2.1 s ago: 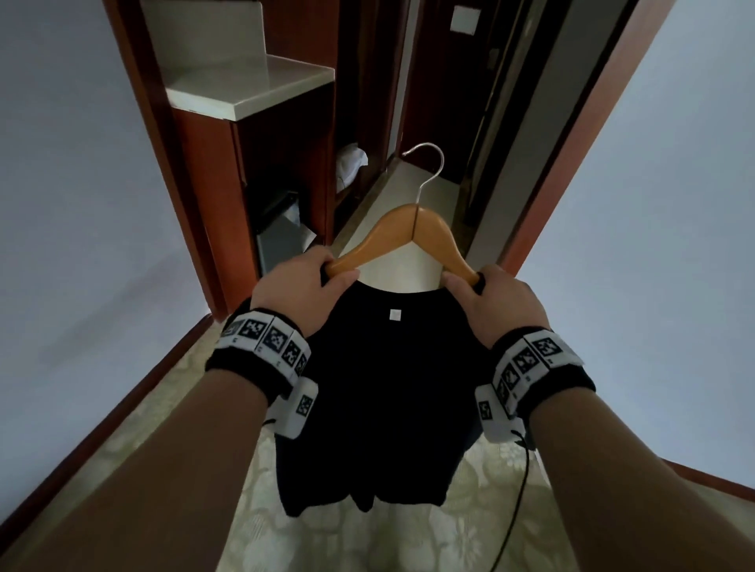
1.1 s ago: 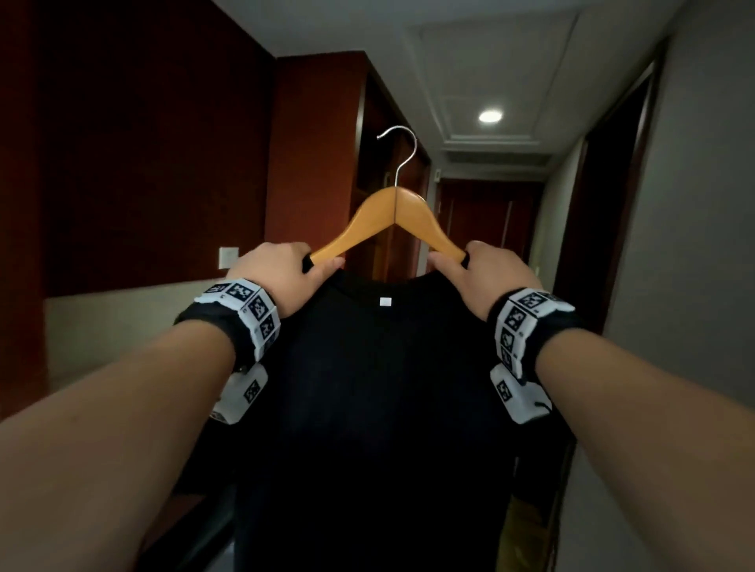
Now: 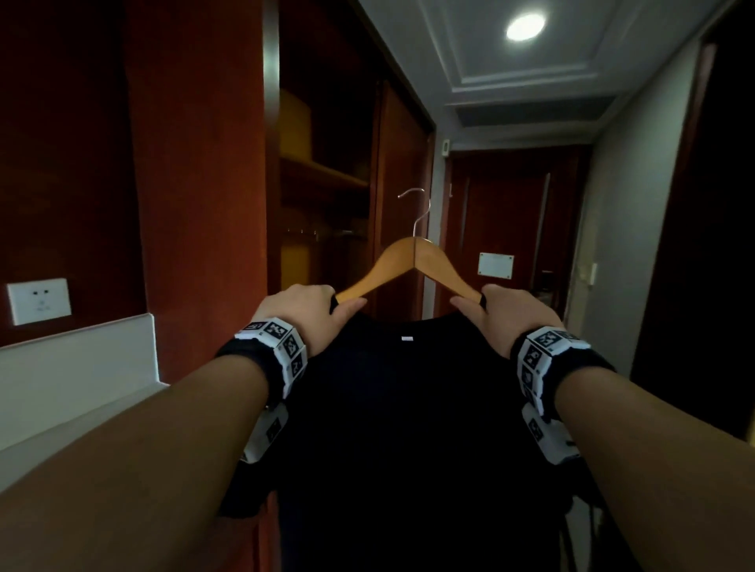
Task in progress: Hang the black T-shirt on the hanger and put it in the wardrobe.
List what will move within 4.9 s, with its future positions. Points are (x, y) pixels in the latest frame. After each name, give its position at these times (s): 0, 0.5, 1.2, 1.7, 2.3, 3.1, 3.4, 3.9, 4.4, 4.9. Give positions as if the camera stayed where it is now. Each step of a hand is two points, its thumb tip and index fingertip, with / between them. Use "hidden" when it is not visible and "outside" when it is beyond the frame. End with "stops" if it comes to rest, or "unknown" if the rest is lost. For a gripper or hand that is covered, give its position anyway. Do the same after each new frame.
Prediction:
black T-shirt: (413, 448) (391, 380) (394, 342) (366, 322) (333, 313) (308, 303) (306, 300) (300, 302) (298, 299) (291, 303)
wooden hanger: (413, 261) (398, 253) (396, 243) (362, 244) (329, 245) (293, 247) (288, 247) (280, 251) (278, 251) (272, 252)
left hand: (364, 297)/(327, 317) (361, 275)/(339, 289) (368, 259)/(352, 269) (349, 259)/(333, 268) (317, 258)/(302, 266) (282, 261)/(269, 270) (275, 261)/(263, 272) (268, 267)/(252, 274) (260, 262)/(254, 264) (255, 264)/(252, 263)
right hand: (452, 294)/(483, 318) (418, 271)/(439, 287) (415, 261)/(425, 267) (382, 259)/(391, 263) (347, 259)/(356, 263) (305, 259)/(313, 263) (296, 259)/(303, 262) (282, 265)/(291, 269) (282, 261)/(282, 258) (276, 260)/(275, 258)

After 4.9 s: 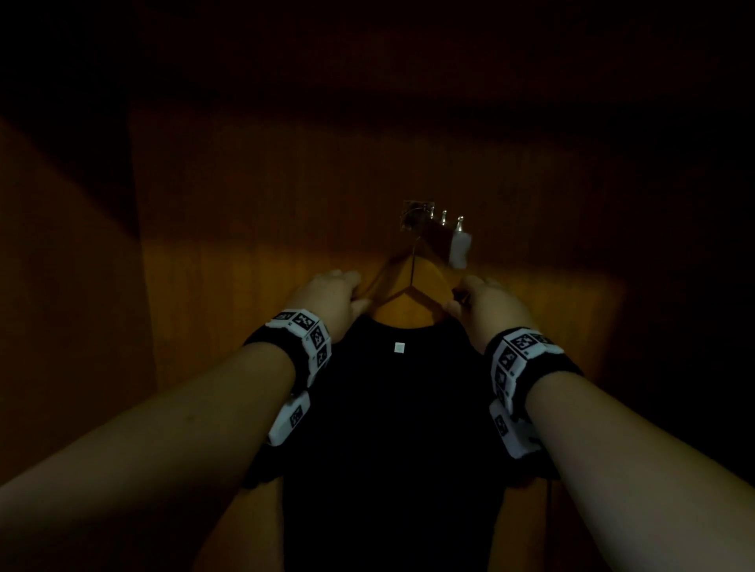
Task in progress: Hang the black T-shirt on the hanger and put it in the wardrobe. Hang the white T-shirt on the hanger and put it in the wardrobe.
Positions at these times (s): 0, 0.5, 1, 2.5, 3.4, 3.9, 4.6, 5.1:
black T-shirt: (395, 448) (381, 448) (373, 465) outside hidden hidden hidden hidden
wooden hanger: (412, 281) (409, 280) (411, 283) (423, 378) hidden hidden hidden hidden
right hand: (446, 303)/(457, 297) (432, 296)/(453, 287) (454, 336)/(459, 294) outside unknown

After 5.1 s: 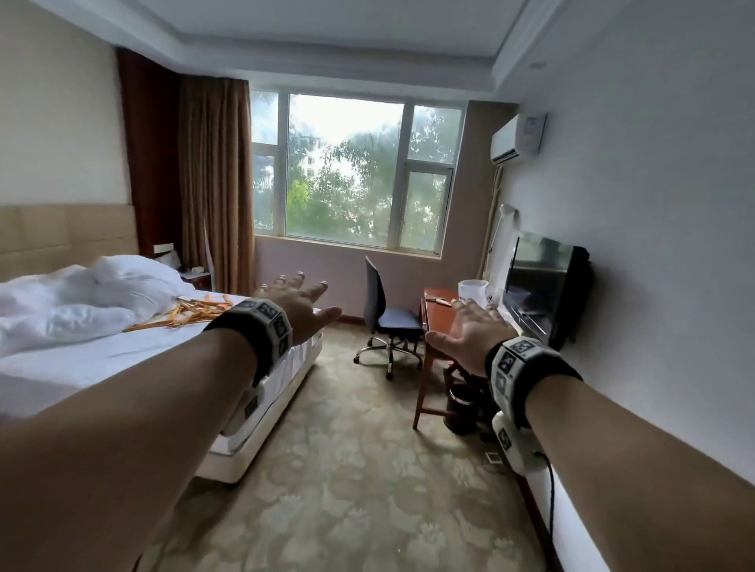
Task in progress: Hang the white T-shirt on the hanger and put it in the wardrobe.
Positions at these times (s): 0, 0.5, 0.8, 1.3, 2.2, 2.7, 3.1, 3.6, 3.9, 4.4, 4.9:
left hand: (342, 309)/(325, 279) (327, 283)/(308, 273) (305, 261)/(285, 255) (277, 252)/(261, 249) (256, 252)/(242, 250) (235, 285)/(220, 284) (226, 299)/(213, 297) (217, 321)/(211, 328) (228, 337)/(227, 344) (241, 350)/(235, 356) (233, 356)/(236, 355)
right hand: (426, 331)/(454, 306) (385, 300)/(404, 281) (351, 279)/(364, 263) (321, 266)/(333, 253) (288, 262)/(295, 255) (269, 283)/(272, 278) (254, 291)/(254, 287) (238, 315)/(234, 317) (240, 330)/(236, 334) (248, 344)/(239, 346) (243, 344)/(242, 345)

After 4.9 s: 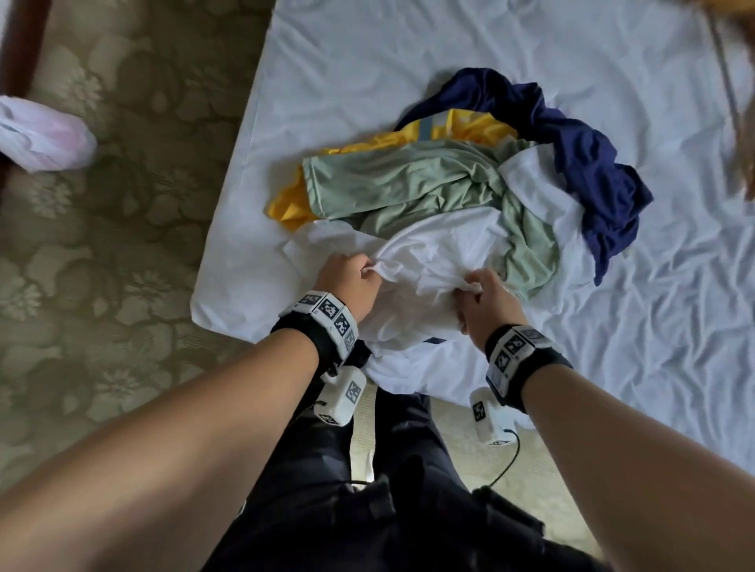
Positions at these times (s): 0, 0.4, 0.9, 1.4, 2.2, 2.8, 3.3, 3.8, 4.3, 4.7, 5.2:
white T-shirt: (415, 277) (451, 262) outside hidden outside outside outside outside outside outside outside
left hand: (371, 273)/(370, 283) (414, 168)/(401, 190) unknown
right hand: (463, 288)/(462, 285) (545, 233)/(534, 249) unknown

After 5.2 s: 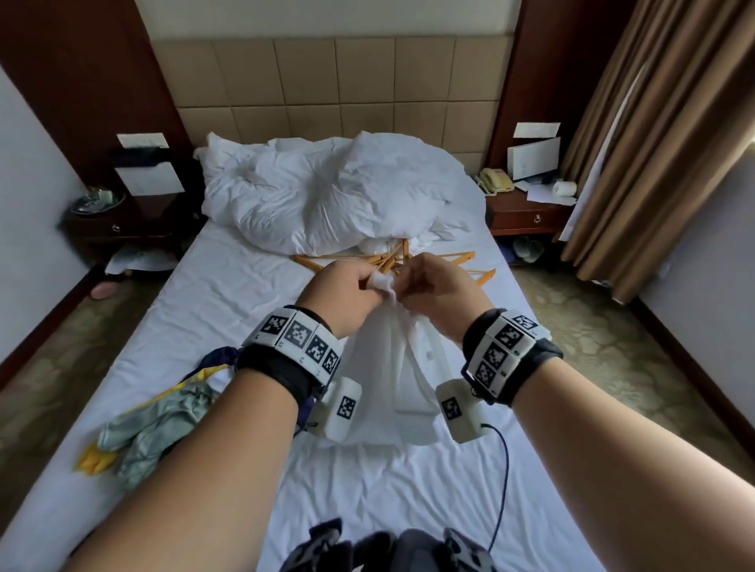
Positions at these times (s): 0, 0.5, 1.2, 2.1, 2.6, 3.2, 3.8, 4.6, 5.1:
white T-shirt: (389, 372) (393, 402) (408, 405) (341, 408) (323, 386) (319, 362) (353, 335) (412, 324) (420, 335)
left hand: (391, 289)/(387, 295) (356, 308)/(367, 293) (392, 316)/(390, 333) (290, 291)/(279, 319) (290, 307)/(285, 309) (289, 290)/(281, 303) (332, 266)/(321, 278) (401, 282)/(395, 291) (400, 292)/(395, 302)
right hand: (408, 307)/(398, 287) (441, 342)/(437, 351) (425, 320)/(431, 316) (429, 332)/(407, 326) (381, 303)/(386, 312) (382, 284)/(390, 291) (412, 286)/(418, 289) (455, 305)/(456, 309) (463, 316)/(465, 313)

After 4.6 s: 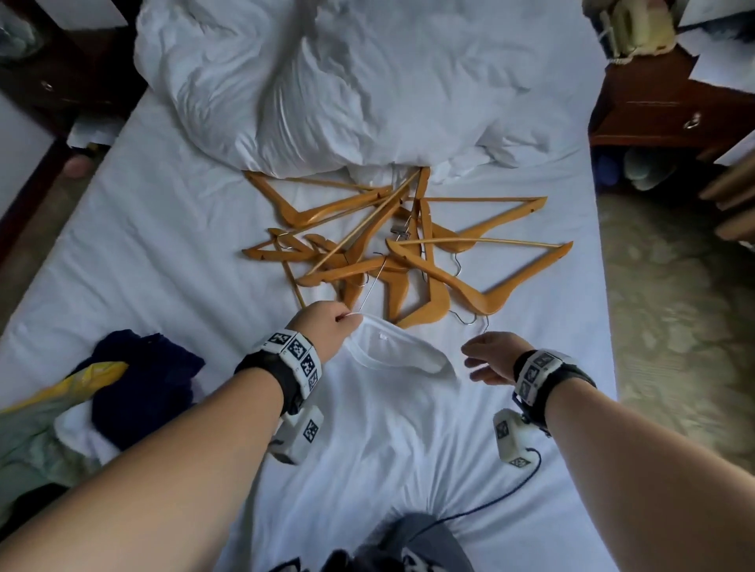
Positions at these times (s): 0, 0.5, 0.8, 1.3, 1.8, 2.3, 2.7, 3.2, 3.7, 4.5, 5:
white T-shirt: (354, 419) (372, 424) (369, 424) (372, 425) (360, 432) (346, 431) (250, 489) (172, 523) (196, 489) (287, 452) (289, 447)
wooden hanger: (485, 289) (485, 289) (485, 297) (503, 330) (515, 332) (531, 283) (485, 237) (369, 201) (327, 259) (384, 307) (380, 306)
left hand: (359, 313)/(342, 335) (362, 320)/(350, 338) (358, 321)/(348, 340) (367, 330)/(358, 346) (353, 337)/(343, 354) (351, 309)/(348, 322) (244, 292)/(244, 318) (117, 306)/(149, 324) (131, 312)/(152, 329) (155, 332)/(152, 336) (128, 330)/(144, 341)
right hand: (462, 350)/(464, 354) (480, 344)/(491, 327) (484, 353)/(485, 352) (489, 353)/(487, 367) (489, 332)/(489, 346) (486, 298)/(489, 308) (407, 274)/(410, 288) (287, 279)/(289, 287) (320, 321)/(321, 344) (413, 353)/(424, 339) (416, 356)/(426, 325)

